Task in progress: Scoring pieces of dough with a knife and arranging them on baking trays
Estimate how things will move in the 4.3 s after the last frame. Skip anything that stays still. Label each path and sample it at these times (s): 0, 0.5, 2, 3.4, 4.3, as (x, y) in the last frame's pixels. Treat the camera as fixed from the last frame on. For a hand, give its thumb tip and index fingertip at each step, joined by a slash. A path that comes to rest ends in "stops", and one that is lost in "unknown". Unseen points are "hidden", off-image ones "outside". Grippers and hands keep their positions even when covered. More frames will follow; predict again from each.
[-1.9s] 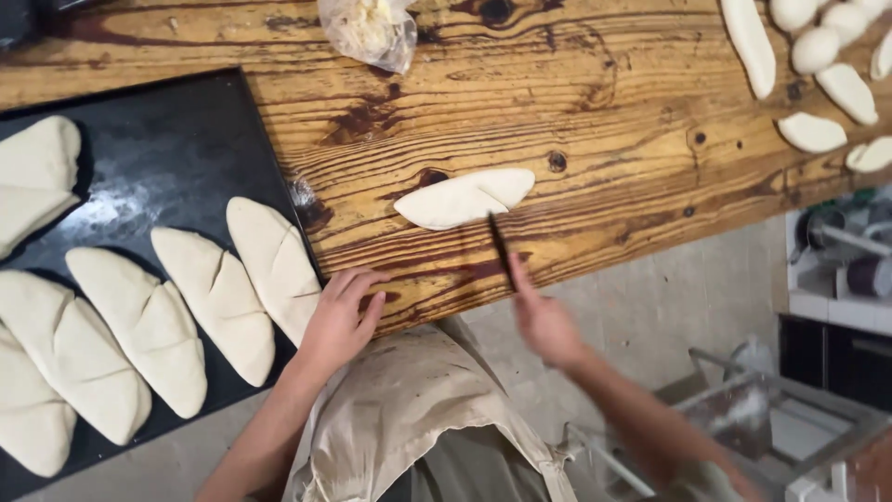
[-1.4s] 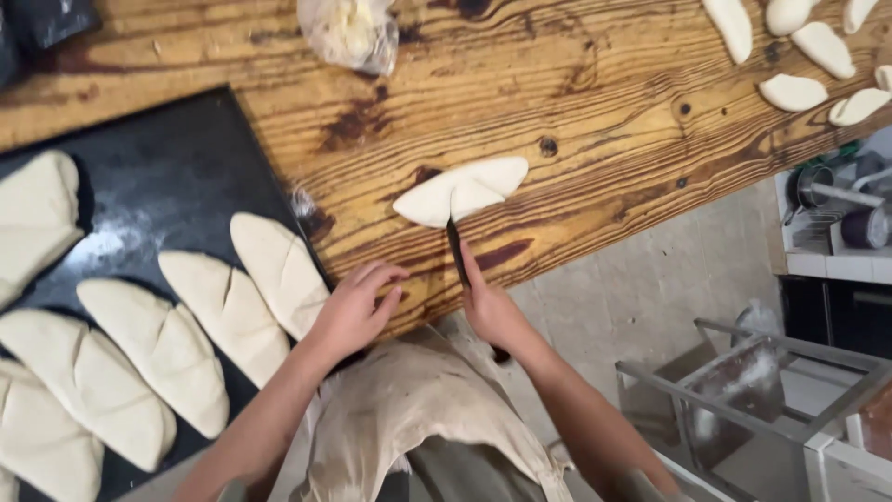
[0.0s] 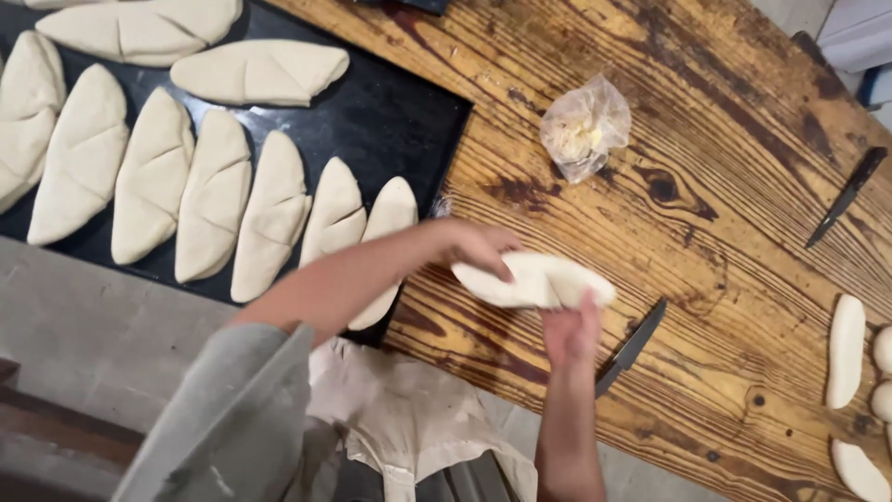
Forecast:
scored oblong dough piece: (534, 282) (381, 126) hidden (354, 147) (354, 147)
black plastic sheet: outside outside (628, 4) (328, 489) (70, 486)
left hand: (508, 283)/(522, 263) (346, 117)/(349, 95) unknown
right hand: (583, 285)/(584, 266) (444, 118)/(465, 104) outside outside outside

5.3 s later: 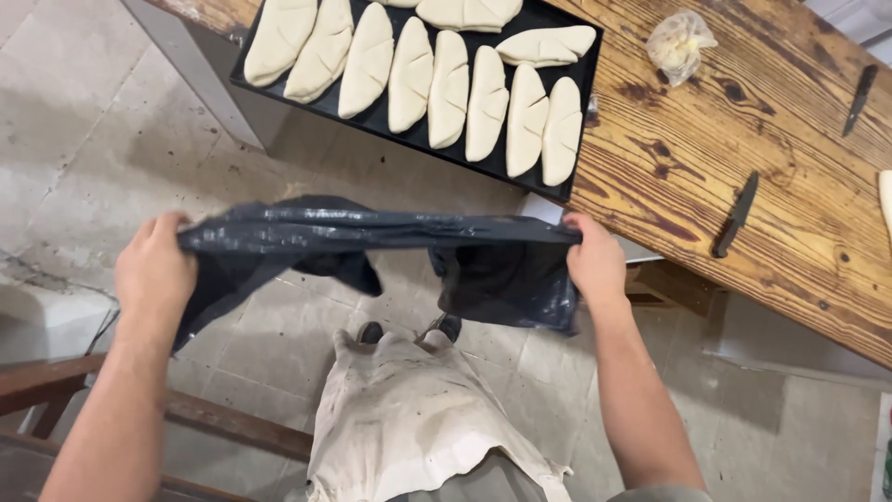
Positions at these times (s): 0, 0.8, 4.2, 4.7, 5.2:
black-handled kitchen knife: (736, 215) (736, 215) (736, 215) (736, 215) (733, 249)
black plastic sheet: (383, 248) (427, 302) hidden (684, 135) (682, 125)
left hand: (178, 257)/(187, 221) (267, 387)/(262, 342) unknown
right hand: (584, 251)/(565, 220) (625, 433)/(623, 380) (636, 244)/(663, 213) (741, 239)/(780, 234) (821, 283)/(820, 266)

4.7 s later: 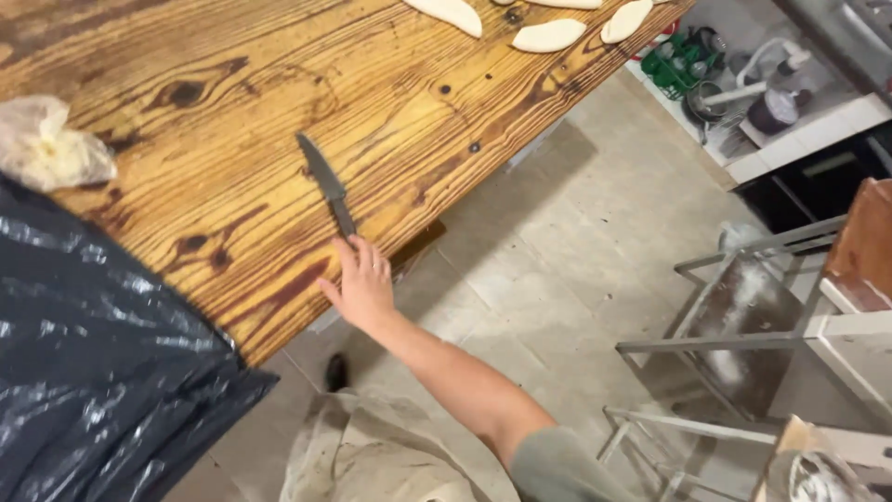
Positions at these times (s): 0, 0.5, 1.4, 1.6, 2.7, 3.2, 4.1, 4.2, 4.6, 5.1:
black-handled kitchen knife: (329, 188) (376, 205) (427, 114) (427, 114) (427, 114) (427, 114) (423, 147) (430, 146) (544, 139) (594, 111)
black plastic sheet: (98, 356) (71, 365) (18, 383) outside outside (82, 410) (317, 157) (320, 144) (260, 294) (260, 294)
right hand: (320, 285)/(336, 241) (431, 189)/(416, 174) (403, 131)/(389, 113) (362, 162)/(344, 150) (86, 317)/(77, 315) (268, 267)/(270, 263) (455, 107)/(449, 90) (470, 106)/(462, 91) (562, 107)/(560, 106) (602, 74)/(608, 73)

